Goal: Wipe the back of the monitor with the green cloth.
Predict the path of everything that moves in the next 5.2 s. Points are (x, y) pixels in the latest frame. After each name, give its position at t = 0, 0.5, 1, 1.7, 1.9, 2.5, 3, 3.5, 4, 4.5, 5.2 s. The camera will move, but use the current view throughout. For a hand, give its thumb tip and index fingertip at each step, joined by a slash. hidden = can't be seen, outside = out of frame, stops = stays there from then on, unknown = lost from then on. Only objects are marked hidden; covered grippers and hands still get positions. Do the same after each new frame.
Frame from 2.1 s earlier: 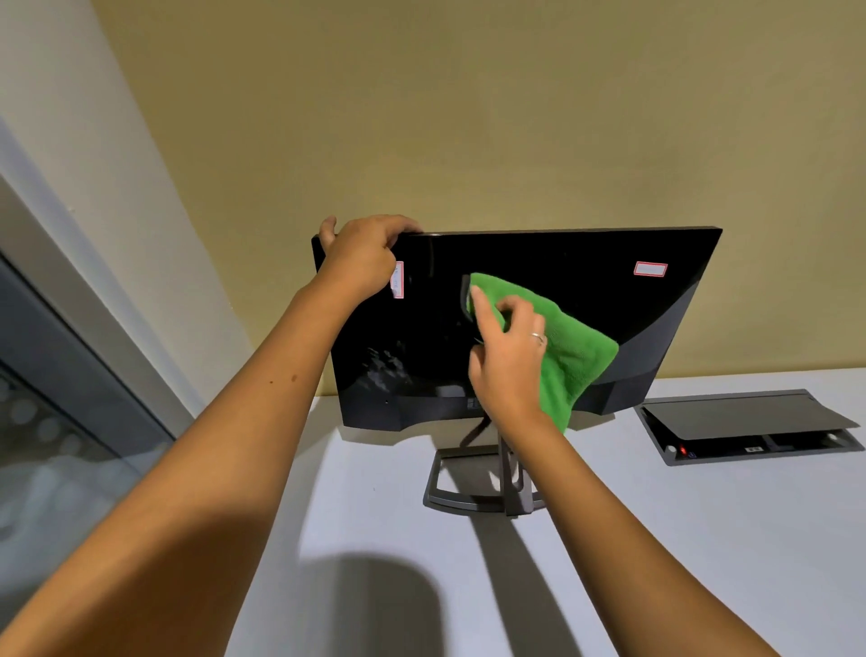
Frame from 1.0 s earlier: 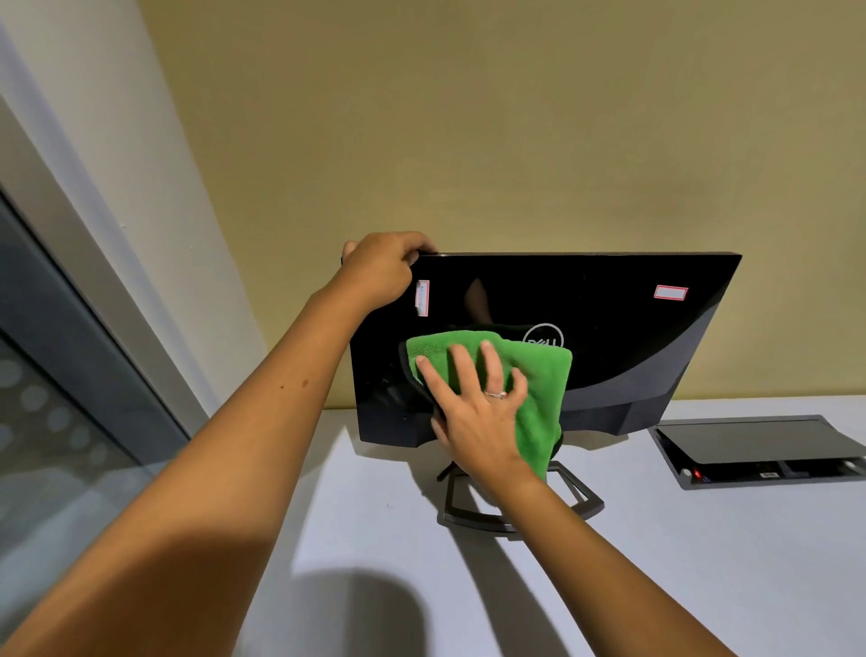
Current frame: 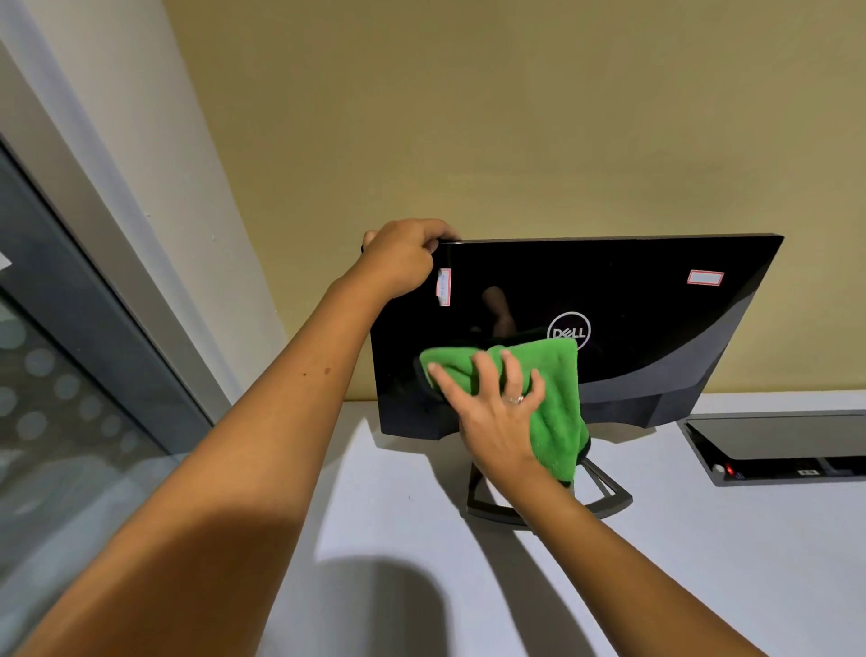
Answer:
green cloth with dark backing: (521, 400) (471, 399) (487, 357) (470, 437) (462, 442) (501, 451) (533, 428) (562, 403) (515, 464) (514, 423) (629, 432)
left hand: (418, 240)/(457, 238) (401, 243)/(451, 237) (400, 244)/(455, 235) (392, 248)/(450, 233) (391, 248)/(451, 233) (453, 284)/(443, 240) (438, 280)/(441, 242) (438, 276)/(444, 237) (436, 274)/(444, 236) (434, 272)/(441, 234) (445, 281)/(440, 241)
right hand: (485, 392)/(443, 358) (425, 418)/(393, 384) (443, 352)/(412, 311) (443, 432)/(411, 395) (433, 451)/(401, 412) (482, 462)/(443, 415) (524, 436)/(515, 377) (521, 405)/(490, 362) (461, 457)/(438, 418) (461, 415)/(436, 382) (604, 423)/(609, 371)

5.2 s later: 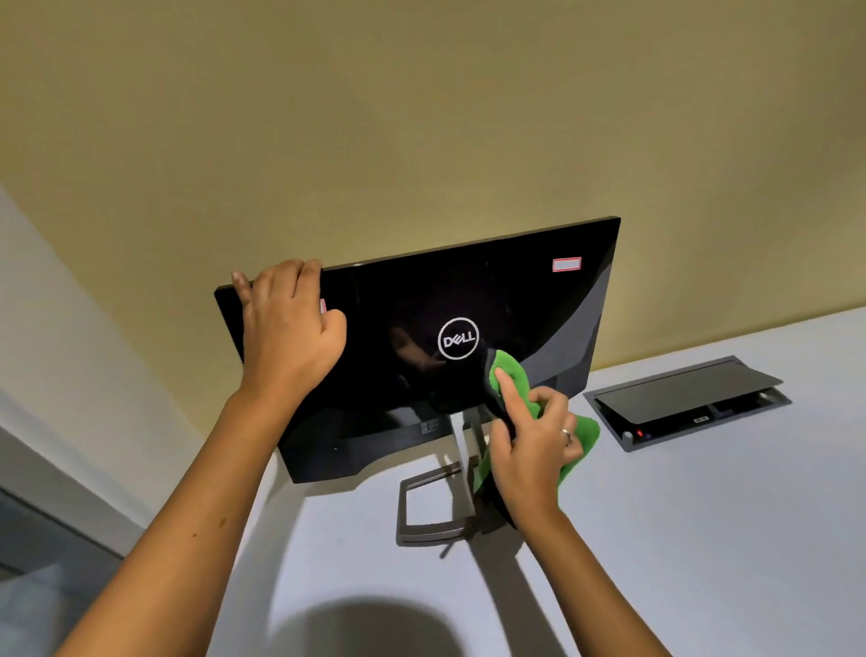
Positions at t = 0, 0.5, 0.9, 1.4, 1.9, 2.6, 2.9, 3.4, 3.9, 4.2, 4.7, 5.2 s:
green cloth with dark backing: (528, 427) (563, 358) (566, 402) (567, 454) (580, 461) (325, 512) (356, 474) (476, 425) (457, 485) (492, 502) (518, 409) (506, 441)
black Dell monitor: (457, 339) (477, 355) (510, 396) (523, 425) (536, 430) (543, 435) (539, 431) (528, 423) (501, 387) (490, 371) (485, 360) (482, 359)
left hand: (318, 311)/(309, 270) (325, 308)/(319, 298) (328, 368)/(333, 352) (470, 424)/(455, 390) (574, 442)/(529, 423) (394, 469)/(343, 383) (429, 468)/(415, 376) (534, 430)/(534, 345) (480, 473)/(435, 407) (496, 476)/(448, 428) (552, 390)/(519, 348) (509, 415)/(469, 392)
right hand: (506, 422)/(500, 371) (536, 335)/(552, 263) (545, 380)/(539, 338) (550, 418)/(546, 371) (549, 439)/(540, 369) (578, 367)/(556, 338) (599, 358)/(570, 327) (635, 321)/(628, 323) (593, 270)/(593, 286) (577, 255)/(576, 271) (562, 246)/(564, 261) (559, 243)/(566, 260)

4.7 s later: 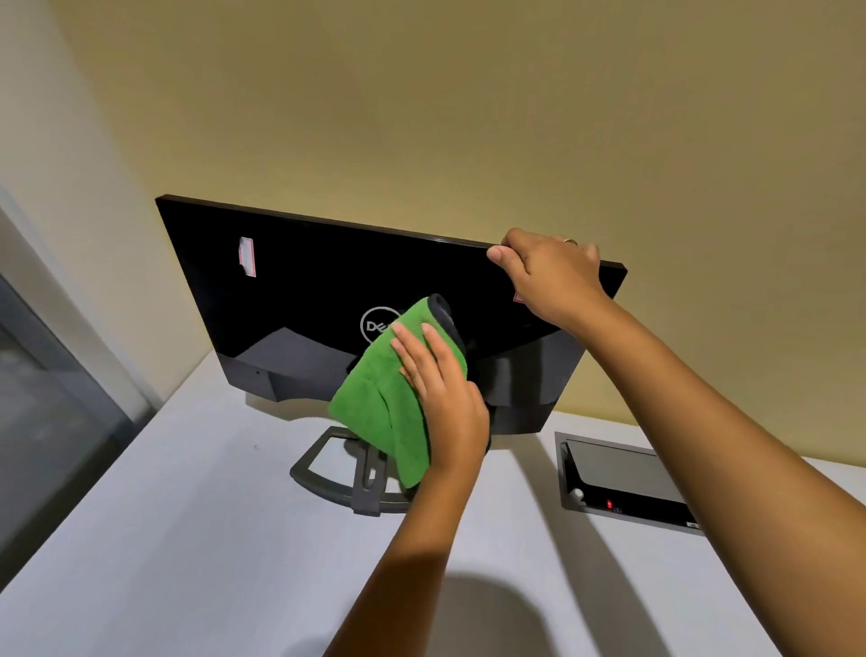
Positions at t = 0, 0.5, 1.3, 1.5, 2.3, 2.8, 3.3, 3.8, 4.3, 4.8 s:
green cloth with dark backing: (406, 390) (389, 417) (469, 442) (455, 447) (460, 472) (502, 444) (495, 455) (506, 443) (451, 424) (386, 402)
left hand: (458, 390)/(426, 331) (409, 396)/(368, 355) (489, 466)/(518, 415) (488, 478)/(476, 415) (483, 486)/(465, 433) (542, 443)/(537, 400) (538, 461)/(538, 417) (559, 451)/(560, 416) (466, 438)/(475, 371) (374, 388)/(334, 327)
right hand: (496, 240)/(508, 262) (495, 236)/(510, 260) (496, 234)/(510, 256) (496, 232)/(512, 256) (494, 233)/(510, 255) (483, 281)/(512, 240) (482, 303)/(514, 233) (484, 302)/(516, 237) (486, 279)/(517, 244) (438, 260)/(487, 246)

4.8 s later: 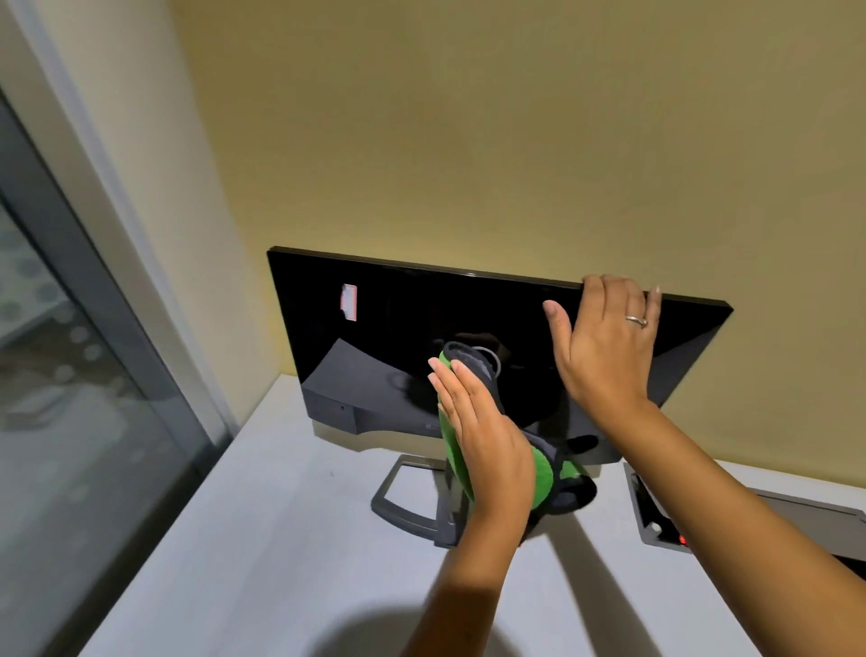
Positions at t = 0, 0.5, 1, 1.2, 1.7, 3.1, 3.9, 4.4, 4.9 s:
green cloth with dark backing: (494, 433) (290, 387) (267, 309) (312, 305) (264, 298) (410, 321) (358, 323) (344, 323) (240, 336)
black Dell monitor: (476, 363) (464, 359) (457, 342) (460, 339) (461, 343) (474, 345) (478, 358) (475, 365) (472, 377)
left hand: (477, 420)/(444, 361) (313, 348)/(270, 298) (327, 281)/(322, 233) (379, 300)/(388, 241) (318, 286)/(345, 238) (486, 308)/(505, 271) (421, 320)/(445, 254) (401, 317)/(428, 260) (315, 310)/(305, 252)
right hand: (549, 298)/(590, 283) (372, 297)/(417, 253) (390, 287)/(406, 247) (420, 280)/(427, 251) (448, 305)/(441, 257) (527, 309)/(522, 268) (529, 322)/(527, 273) (530, 327)/(529, 276) (522, 344)/(527, 290)

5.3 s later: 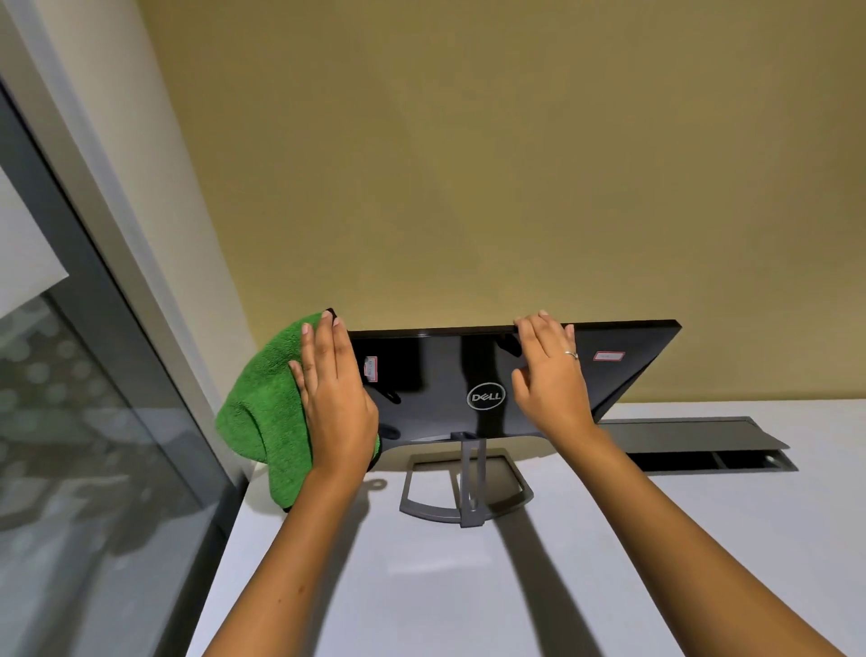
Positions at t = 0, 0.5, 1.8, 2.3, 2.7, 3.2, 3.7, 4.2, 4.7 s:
green cloth with dark backing: (287, 409) (284, 435) (598, 377) (588, 385) (658, 385) (631, 388) (553, 491) (486, 482) (495, 510)
black Dell monitor: (486, 396) (487, 409) (496, 409) (493, 408) (497, 408) (496, 408) (487, 394) (479, 363) (475, 352)
left hand: (341, 377)/(329, 320) (330, 407)/(321, 340) (452, 390)/(445, 324) (427, 416)/(442, 348) (438, 403)/(447, 330) (443, 405)/(445, 329) (429, 364)/(435, 324) (438, 303)/(433, 293) (435, 287)/(430, 282)
right hand: (525, 371)/(521, 322) (542, 393)/(539, 335) (562, 370)/(566, 307) (539, 411)/(527, 338) (604, 402)/(588, 326) (585, 408)/(563, 326) (580, 510)/(550, 434) (455, 468)/(466, 431) (469, 508)/(463, 471)

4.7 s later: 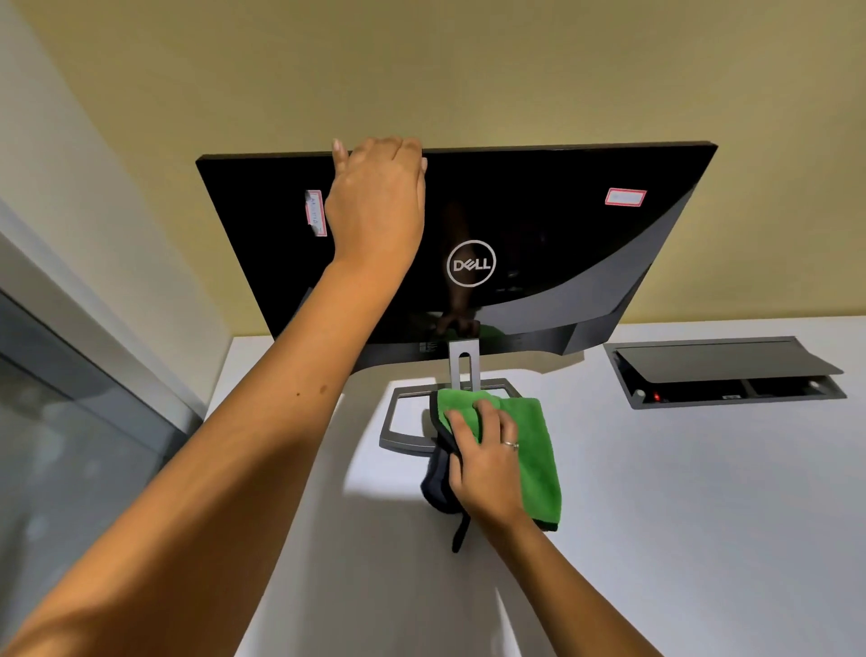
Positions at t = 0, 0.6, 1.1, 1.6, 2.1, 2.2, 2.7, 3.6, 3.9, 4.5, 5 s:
green cloth with dark backing: (494, 458) (503, 462) (422, 458) (435, 469) (413, 465) (417, 469) (460, 505) (539, 576) (556, 546) (559, 492) (549, 501)
black Dell monitor: (471, 263) (469, 259) (471, 258) (472, 261) (475, 266) (474, 265) (474, 269) (483, 331) stops
left hand: (409, 159)/(404, 155) (405, 154)/(403, 150) (403, 152)/(403, 153) (413, 180)/(400, 135) (417, 198)/(400, 136) (417, 197)/(401, 134) (414, 200)/(402, 141) (435, 304)/(415, 222) (425, 431)/(407, 369) (426, 536)/(407, 513) (430, 532)/(406, 498)
right hand: (462, 455)/(455, 413) (460, 455)/(456, 426) (395, 416)/(391, 377) (384, 494)/(374, 451) (377, 423)/(375, 397) (376, 437)/(374, 413) (417, 493)/(396, 480) (520, 537)/(494, 496) (556, 502)/(534, 464) (525, 482)/(503, 441) (517, 489)/(494, 451)

